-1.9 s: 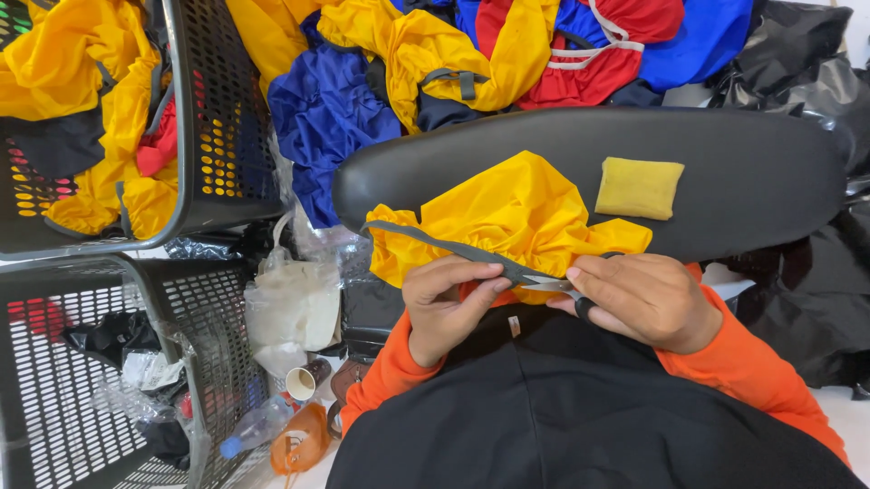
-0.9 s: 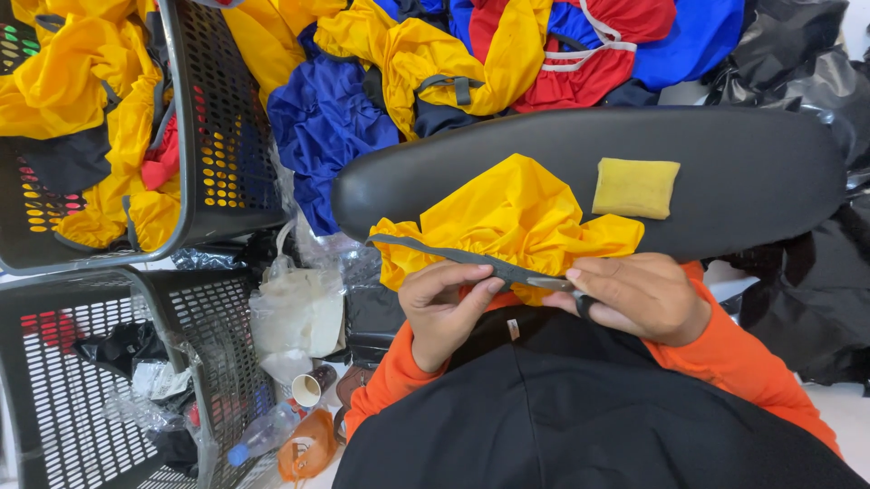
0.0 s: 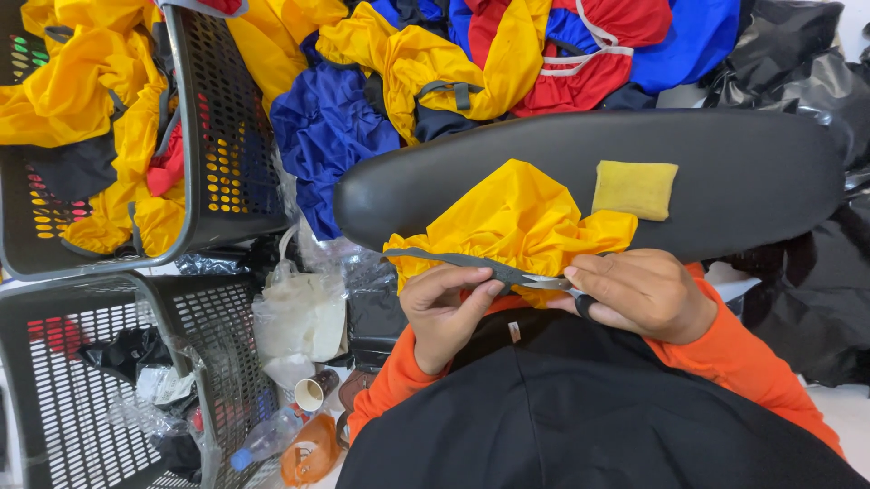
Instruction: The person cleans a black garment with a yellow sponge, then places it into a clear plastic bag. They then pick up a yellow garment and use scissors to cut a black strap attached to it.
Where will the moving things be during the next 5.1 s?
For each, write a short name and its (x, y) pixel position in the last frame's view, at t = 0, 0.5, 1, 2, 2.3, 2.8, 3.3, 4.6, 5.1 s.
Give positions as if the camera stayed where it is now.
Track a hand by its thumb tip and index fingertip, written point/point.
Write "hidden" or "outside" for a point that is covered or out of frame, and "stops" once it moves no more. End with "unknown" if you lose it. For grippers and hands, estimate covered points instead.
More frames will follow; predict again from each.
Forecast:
yellow fabric cover with dark trim: (510, 228) (513, 228) (514, 228) (526, 229) stops
left hand: (502, 286)/(491, 270) (505, 287)/(494, 271) (511, 287)/(500, 271) (520, 289)/(508, 271) (523, 293)/(516, 281) (519, 295)/(515, 285) (521, 290)/(525, 291) (527, 302)/(535, 302) (524, 296)/(527, 299)
right hand: (578, 297)/(568, 272) (581, 300)/(567, 274) (563, 298)/(573, 272) (573, 298)/(588, 271) (566, 297)/(579, 273) (588, 303)/(576, 274) (570, 302)/(578, 277) (581, 308)/(580, 278) (575, 311)/(585, 282)

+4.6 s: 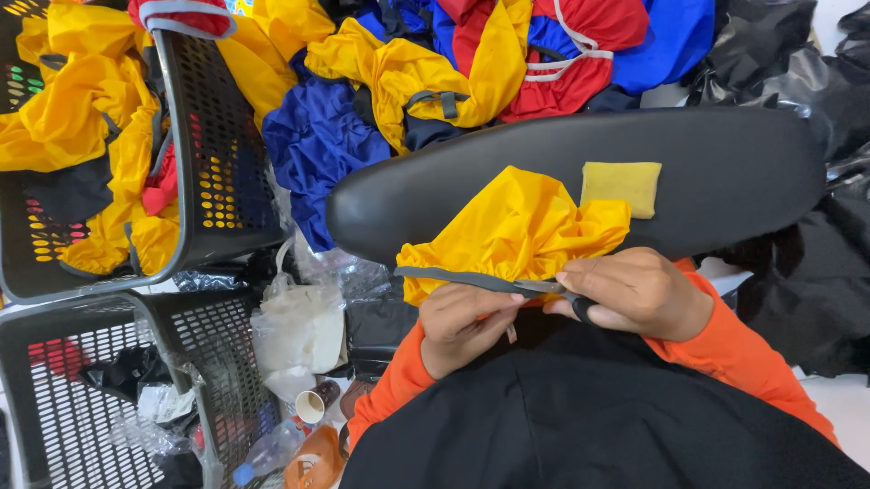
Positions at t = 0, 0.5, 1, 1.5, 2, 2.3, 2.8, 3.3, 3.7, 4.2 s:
yellow fabric cover with dark trim: (513, 232) (511, 231) (511, 233) (513, 233) (511, 235) (509, 235) (468, 215) (444, 216) (461, 229) (484, 225)
small black-handled scissors: (563, 289) (566, 295) (559, 288) (560, 290) (560, 288) (584, 276) (779, 194) (630, 218) (733, 209) (772, 314)
yellow sponge: (620, 187) (620, 187) (620, 187) (620, 187) (620, 187) (620, 187) (620, 187) (601, 220) (677, 203) (631, 198)
left hand: (514, 301)/(521, 300) (511, 295)/(512, 297) (514, 298)/(505, 312) (513, 297)/(502, 319) (521, 299)/(504, 321) (510, 296)/(492, 317) (452, 262)/(433, 256) (459, 236)/(450, 218) (545, 217)/(539, 177) (516, 259)/(514, 234)
right hand: (568, 305)/(565, 275) (562, 308)/(569, 278) (579, 309)/(562, 274) (556, 304)/(562, 275) (585, 305)/(564, 275) (569, 292)/(588, 260) (724, 222)/(783, 190) (628, 240)/(625, 203) (709, 229)/(737, 191) (786, 340)/(793, 294)

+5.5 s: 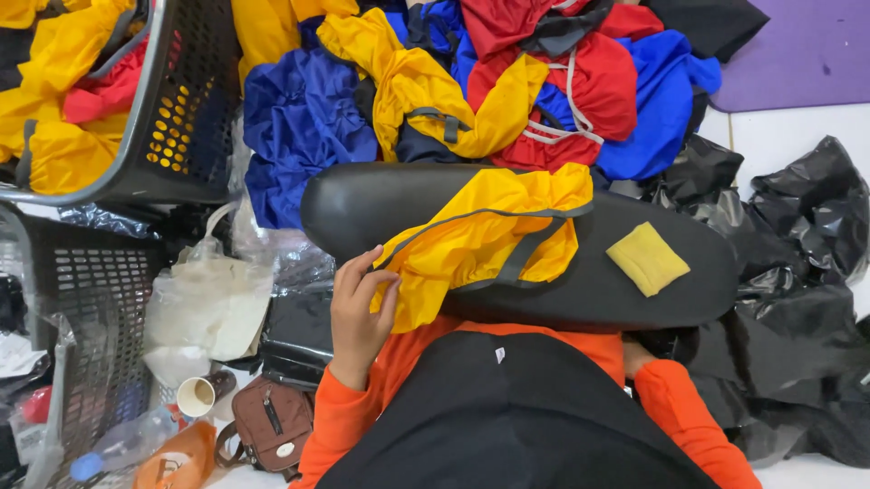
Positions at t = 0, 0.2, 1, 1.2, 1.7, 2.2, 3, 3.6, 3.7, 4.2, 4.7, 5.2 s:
yellow fabric cover with dark trim: (478, 234) (480, 237) (482, 235) (482, 236) (549, 172) (537, 193) (497, 221) (524, 221) (522, 221) (522, 227) (508, 237) (514, 230)
small black-handled scissors: (639, 372) (633, 370) (628, 392) (628, 392) hidden hidden hidden hidden hidden hidden hidden hidden
yellow sponge: (647, 258) (647, 258) (647, 258) (647, 258) (647, 258) (647, 258) (647, 258) (647, 258) (647, 258) (647, 258) (676, 269) (537, 262)
left hand: (398, 281)/(396, 274) (398, 282)/(397, 276) (398, 285)/(399, 273) (391, 285)/(396, 273) (298, 250)/(302, 228) (276, 266)/(282, 259) (351, 250)/(358, 234) (364, 269)/(376, 263) (394, 270)/(404, 269) (513, 278)/(526, 262) (524, 330)/(534, 271) (516, 304)/(520, 283)
right hand: (609, 383)/(606, 365) (616, 384)/(604, 360) (620, 352)/(614, 347) (584, 269)/(578, 249) (721, 238)/(725, 234) (772, 277)/(780, 253) (642, 286)/(647, 259) (652, 296)/(678, 265) (652, 297)/(674, 259) (656, 313)/(656, 300) (674, 291)/(696, 255) (564, 277)/(558, 255)

